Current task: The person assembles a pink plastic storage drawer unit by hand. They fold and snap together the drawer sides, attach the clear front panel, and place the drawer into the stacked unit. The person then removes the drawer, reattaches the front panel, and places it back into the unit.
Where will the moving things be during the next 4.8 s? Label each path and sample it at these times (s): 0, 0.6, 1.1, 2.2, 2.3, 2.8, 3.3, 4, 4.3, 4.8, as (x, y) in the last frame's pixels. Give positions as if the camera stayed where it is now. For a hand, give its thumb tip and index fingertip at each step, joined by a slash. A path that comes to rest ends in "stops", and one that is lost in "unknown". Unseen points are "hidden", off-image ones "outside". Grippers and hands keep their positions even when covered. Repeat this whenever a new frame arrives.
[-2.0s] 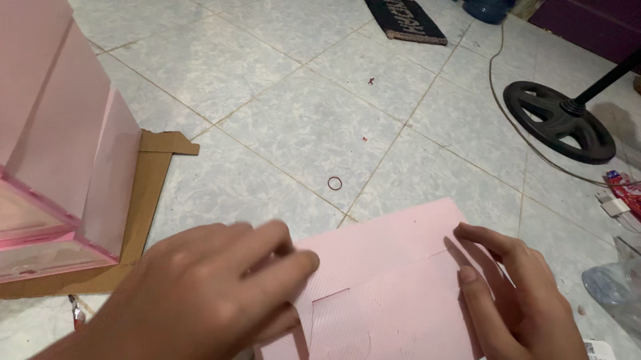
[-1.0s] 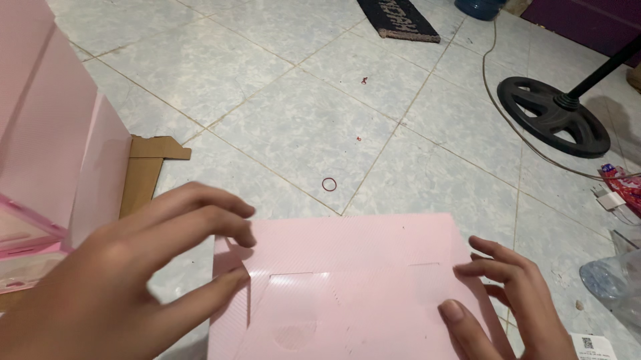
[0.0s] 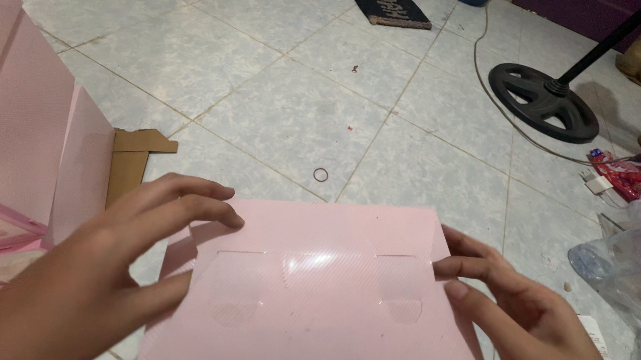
pink plastic drawer box: (316, 285) (315, 285) (316, 286) (325, 297) (322, 300) (322, 299) (323, 299) (334, 293) (351, 278) (362, 247)
left hand: (182, 272)/(228, 231) (198, 262)/(237, 224) (202, 266)/(231, 228) (270, 317)/(266, 264) (280, 337)/(274, 263) (253, 341)/(262, 258) (257, 338)/(264, 276) (271, 340)/(273, 260) outside/(284, 275) (302, 334)/(315, 268)
right hand: (456, 285)/(446, 274) (422, 269)/(399, 243) (425, 261)/(405, 235) (403, 283)/(393, 245) (401, 290)/(393, 246) (449, 317)/(419, 262) (471, 316)/(421, 298) (395, 359)/(399, 274) outside/(405, 257) (351, 323)/(340, 274)

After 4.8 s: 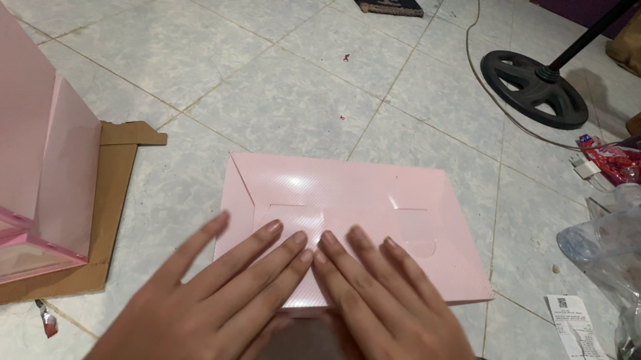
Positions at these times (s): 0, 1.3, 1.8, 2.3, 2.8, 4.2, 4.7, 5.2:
pink plastic drawer box: (351, 230) (348, 235) (406, 243) (351, 217) (320, 215) (339, 218) (357, 212) (328, 223)
left hand: (290, 317)/(303, 251) (248, 334)/(260, 257) (277, 333)/(307, 277) (308, 351)/(335, 342) (311, 318)/(339, 298) (270, 310)/(292, 273) (260, 300)/(277, 253) (223, 286)/(253, 249)
right hand: (340, 305)/(328, 257) (366, 298)/(340, 261) (384, 332)/(381, 256) (392, 327)/(369, 274) (354, 321)/(352, 291) (352, 294)/(337, 246) (383, 282)/(371, 235) (399, 299)/(393, 241)

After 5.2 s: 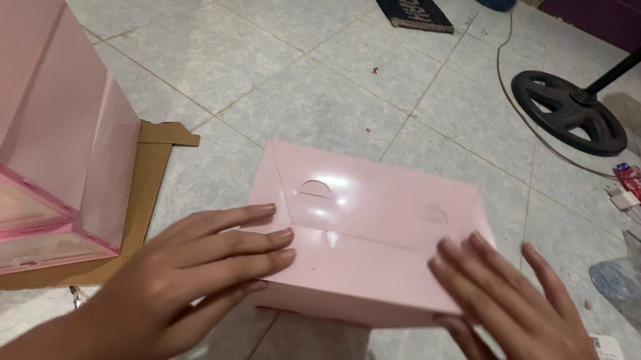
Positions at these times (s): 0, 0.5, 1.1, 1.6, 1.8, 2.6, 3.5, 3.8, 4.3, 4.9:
pink plastic drawer box: (361, 235) (340, 245) (325, 222) (342, 232) (329, 230) (345, 234) (335, 221) (330, 223) (323, 219) (319, 227)
left hand: (261, 288)/(292, 254) (291, 302)/(313, 272) (320, 347)/(341, 294) (302, 358)/(321, 320) (249, 320)/(270, 278) (299, 329)/(287, 306) (311, 289)/(337, 243) (309, 288)/(330, 248) (269, 269)/(304, 235) (238, 271)/(265, 248)
right hand: (425, 317)/(423, 259) (399, 344)/(408, 285) (380, 333)/(376, 281) (366, 350)/(354, 327) outside/(346, 352) (360, 320)/(368, 269) (364, 303)/(362, 252) (359, 298)/(356, 243) (378, 310)/(372, 253) (389, 327)/(388, 289)

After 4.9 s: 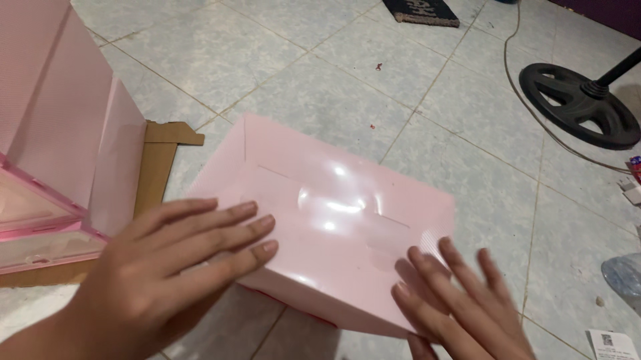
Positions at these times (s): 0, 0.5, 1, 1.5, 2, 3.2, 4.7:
pink plastic drawer box: (325, 225) (346, 240) (346, 247) (343, 249) (303, 255) (317, 257) (360, 207)
left hand: (246, 268)/(273, 245) (290, 327)/(303, 296) (316, 337)/(322, 325) (314, 340)/(321, 329) (319, 353)/(346, 346) outside/(349, 359) (309, 315)/(321, 290)
right hand: (396, 325)/(394, 286) (377, 341)/(371, 315) (373, 357)/(361, 316) (416, 359)/(407, 311) outside/(375, 321) outside/(385, 346) (416, 298)/(395, 269)

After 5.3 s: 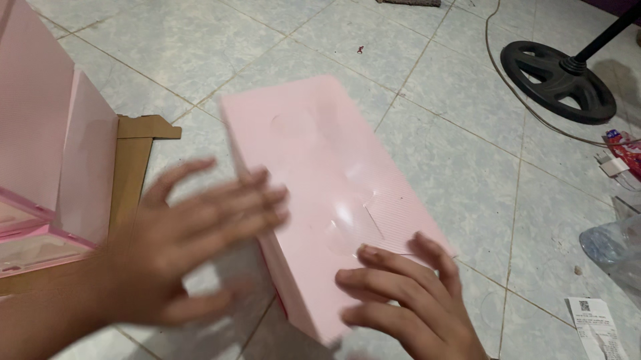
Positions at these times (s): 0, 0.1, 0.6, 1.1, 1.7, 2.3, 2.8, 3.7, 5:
pink plastic drawer box: (325, 205) (326, 224) (355, 215) (386, 245) (377, 226) (391, 214) (319, 208) (345, 283) (325, 241)
left hand: (259, 283)/(283, 214) (245, 252)/(268, 188) (303, 306)/(313, 262) (256, 313)/(285, 262) (309, 346)/(330, 303) (277, 294)/(279, 218) (262, 250)/(286, 213) (294, 313)/(315, 279) (258, 312)/(289, 274)
right hand: (356, 332)/(360, 317) (373, 321)/(394, 335) (432, 276)/(414, 254) (442, 288)/(410, 266) (390, 318)/(381, 276) (496, 248)/(489, 211) (462, 253)/(472, 212) (402, 319)/(336, 263) (384, 322)/(360, 273)

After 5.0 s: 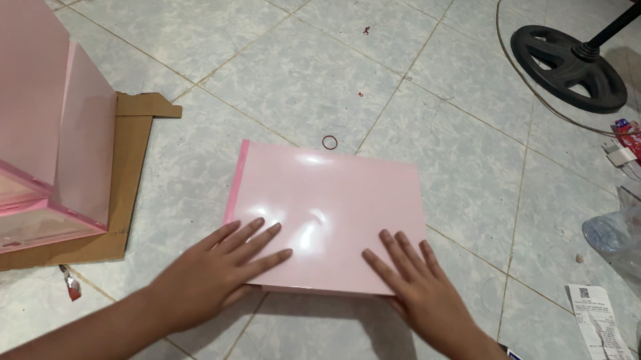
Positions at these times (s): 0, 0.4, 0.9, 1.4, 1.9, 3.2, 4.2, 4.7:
pink plastic drawer box: (325, 220) (329, 215) (324, 211) (312, 238) (307, 239) (315, 200) (320, 245) (336, 194)
left hand: (258, 288)/(289, 251) (272, 286)/(301, 249) (283, 282)/(309, 250) (264, 316)/(293, 276) (285, 201)/(282, 154) (268, 149)/(265, 154) (228, 200)/(248, 217) (216, 153)/(216, 150)
right hand: (381, 299)/(360, 252) (357, 289)/(342, 248) (330, 283)/(321, 241) (355, 311)/(343, 262) (332, 225)/(356, 163) (322, 157)/(335, 161) (418, 201)/(412, 200) (467, 204)/(452, 201)

